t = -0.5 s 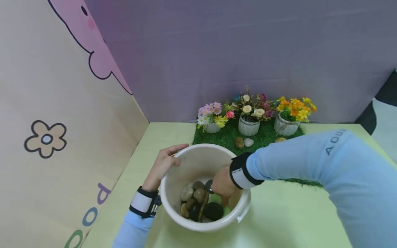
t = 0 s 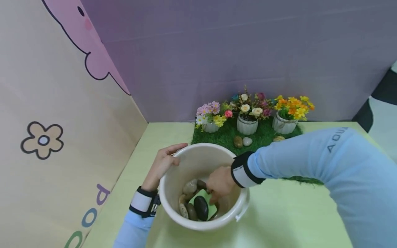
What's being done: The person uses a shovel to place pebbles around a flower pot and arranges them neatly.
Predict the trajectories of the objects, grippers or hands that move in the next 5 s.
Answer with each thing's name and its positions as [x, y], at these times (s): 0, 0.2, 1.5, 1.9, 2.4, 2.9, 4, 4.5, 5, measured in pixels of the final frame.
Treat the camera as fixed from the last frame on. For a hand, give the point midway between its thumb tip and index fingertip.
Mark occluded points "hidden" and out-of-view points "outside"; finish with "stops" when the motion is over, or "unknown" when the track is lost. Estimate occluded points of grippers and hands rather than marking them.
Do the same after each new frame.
small green shovel: [204, 204] [201, 198] [191, 182] [194, 179] [213, 155] [257, 135] [274, 147] [276, 148] [248, 154]
large black oval pebble: [201, 207] [198, 204] [186, 185] [190, 181] [209, 156] [254, 134] [271, 143] [267, 144] [264, 146]
dark brown tapered pebble: hidden [185, 206] [171, 180] [174, 177] [192, 149] [241, 125] [259, 137] stops
right hand: [217, 200] [216, 194] [212, 181] [215, 177] [235, 162] [273, 146] [284, 153] [288, 153] unknown

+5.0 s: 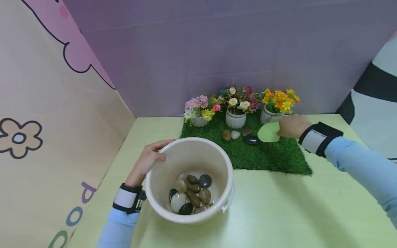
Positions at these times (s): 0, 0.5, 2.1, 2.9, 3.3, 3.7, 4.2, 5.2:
small green shovel: [234, 148] [190, 159] [192, 199] [188, 195] [184, 192] [181, 186] [183, 180] [202, 142]
black triangular pebble: [186, 209] [186, 209] hidden [176, 209] [170, 205] [161, 188] [163, 182] [185, 139]
reddish-brown oblong pebble: hidden hidden hidden [181, 193] [177, 189] [173, 181] [178, 174] [201, 136]

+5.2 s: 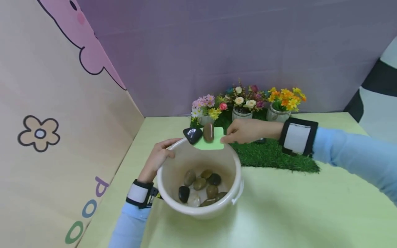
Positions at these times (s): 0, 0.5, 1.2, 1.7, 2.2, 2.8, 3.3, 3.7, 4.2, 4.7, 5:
small green shovel: [210, 138] [220, 126] [222, 132] [223, 137] [225, 140] [223, 142] [209, 134] [184, 152] [203, 169] [220, 184] [209, 196]
black triangular pebble: [193, 135] [205, 121] [209, 126] [209, 131] [213, 131] stops
reddish-brown oblong pebble: [208, 132] [220, 119] [222, 127] [220, 132] [221, 135] stops
round dark gray pebble: [214, 179] [214, 179] [214, 179] [214, 179] [214, 179] [214, 179] [214, 179] [214, 179] [214, 179] [220, 195] [207, 205]
long tan pebble: [208, 203] [208, 203] [208, 203] [208, 203] [208, 203] [208, 203] [208, 203] [208, 203] [208, 203] [206, 205] [194, 205]
right hand: [229, 144] [235, 132] [235, 138] [230, 144] [227, 148] [227, 152] [220, 145] [201, 140] [211, 157] [221, 174] [218, 190]

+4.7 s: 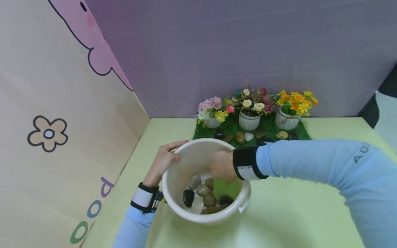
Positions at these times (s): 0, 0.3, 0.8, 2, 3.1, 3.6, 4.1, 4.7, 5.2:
small green shovel: [226, 189] [214, 201] [202, 196] [195, 182] [196, 176] [198, 176] [198, 174] [194, 173] [193, 172]
round dark gray pebble: [226, 200] [212, 209] [195, 205] [185, 192] [189, 181] [192, 179] [193, 177] [190, 176] [189, 175]
long tan pebble: [211, 210] [199, 210] [186, 203] [178, 185] [178, 178] [179, 178] [180, 176] [178, 174] [177, 173]
gray-brown oval pebble: hidden hidden [179, 195] [172, 176] [171, 170] [171, 169] [171, 168] [170, 170] [164, 174]
right hand: [227, 179] [224, 195] [218, 188] [212, 179] [215, 177] [218, 176] [219, 175] [213, 175] [211, 177]

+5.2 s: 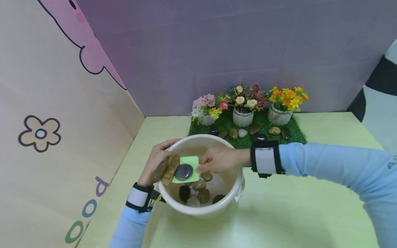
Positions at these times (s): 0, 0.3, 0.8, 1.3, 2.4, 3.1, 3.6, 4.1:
small green shovel: [187, 169] [187, 168] [191, 167] [194, 160] [228, 127] [225, 128] [214, 134] [209, 137]
round dark gray pebble: [184, 172] [185, 170] [189, 169] [191, 163] [224, 128] [222, 130] [210, 135] [205, 137]
long tan pebble: [171, 169] [171, 168] [175, 168] [179, 160] [218, 122] [215, 124] [204, 129] [200, 129]
right hand: [205, 173] [204, 171] [209, 171] [212, 165] [243, 135] [237, 136] [223, 142] [215, 147]

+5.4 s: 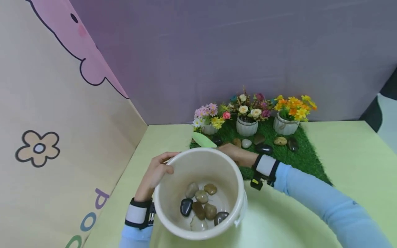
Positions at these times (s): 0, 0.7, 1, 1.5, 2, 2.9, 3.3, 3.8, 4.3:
white plastic bucket: [200, 195] [200, 198] [201, 196] [202, 197] [206, 188] stops
small green shovel: hidden [193, 175] [205, 199] [209, 214] [214, 202] [200, 201] [194, 188] [194, 181] [225, 155]
smooth brown oval pebble: [198, 210] [198, 210] [198, 210] [202, 231] [208, 217] [184, 205] [177, 190] [177, 184] [211, 155]

